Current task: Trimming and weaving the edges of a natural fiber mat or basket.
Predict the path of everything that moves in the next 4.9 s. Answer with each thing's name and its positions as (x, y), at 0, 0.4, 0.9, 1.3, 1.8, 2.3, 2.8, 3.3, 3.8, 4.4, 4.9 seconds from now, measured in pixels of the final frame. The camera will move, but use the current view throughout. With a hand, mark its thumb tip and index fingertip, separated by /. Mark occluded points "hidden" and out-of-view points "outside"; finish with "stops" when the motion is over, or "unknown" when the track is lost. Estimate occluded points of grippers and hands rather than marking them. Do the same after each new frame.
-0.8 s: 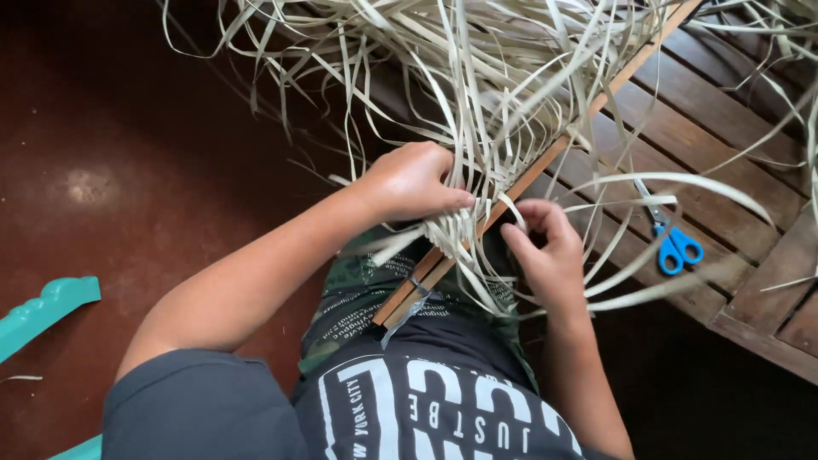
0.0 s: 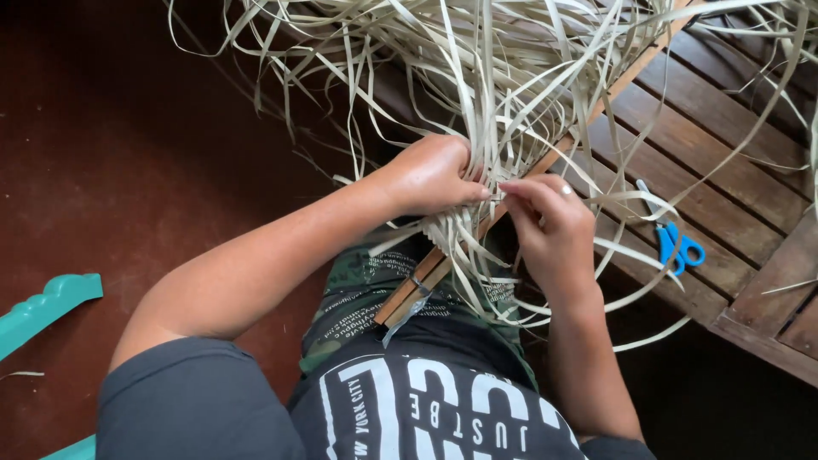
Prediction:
woven fiber mat with loose pale strips: (481, 189) (485, 188) (488, 190) (492, 192) (495, 190) (493, 192) (497, 191) stops
long pale fiber strip: (709, 172) (701, 177) (624, 320) (662, 275) (685, 226) (695, 217) (701, 213) (705, 106) (700, 112) hidden hidden
left hand: (482, 196)/(443, 193) (479, 198)/(451, 201) (473, 201)/(453, 204) (469, 193)/(462, 206) (483, 202)/(456, 205) (481, 204)/(465, 210) (482, 205)/(476, 216) (483, 204)/(462, 209) (491, 206)/(471, 212) (494, 206)/(464, 211) (499, 199)/(472, 212)
right hand: (502, 199)/(497, 192) (477, 192)/(485, 182) (485, 230)/(485, 230) (550, 227)/(546, 218) (483, 230)/(493, 246) (488, 223)/(483, 231) (511, 200)/(505, 204) (486, 191)/(498, 185) (502, 242)/(513, 228) (510, 231)/(508, 230) (582, 219)/(630, 170)

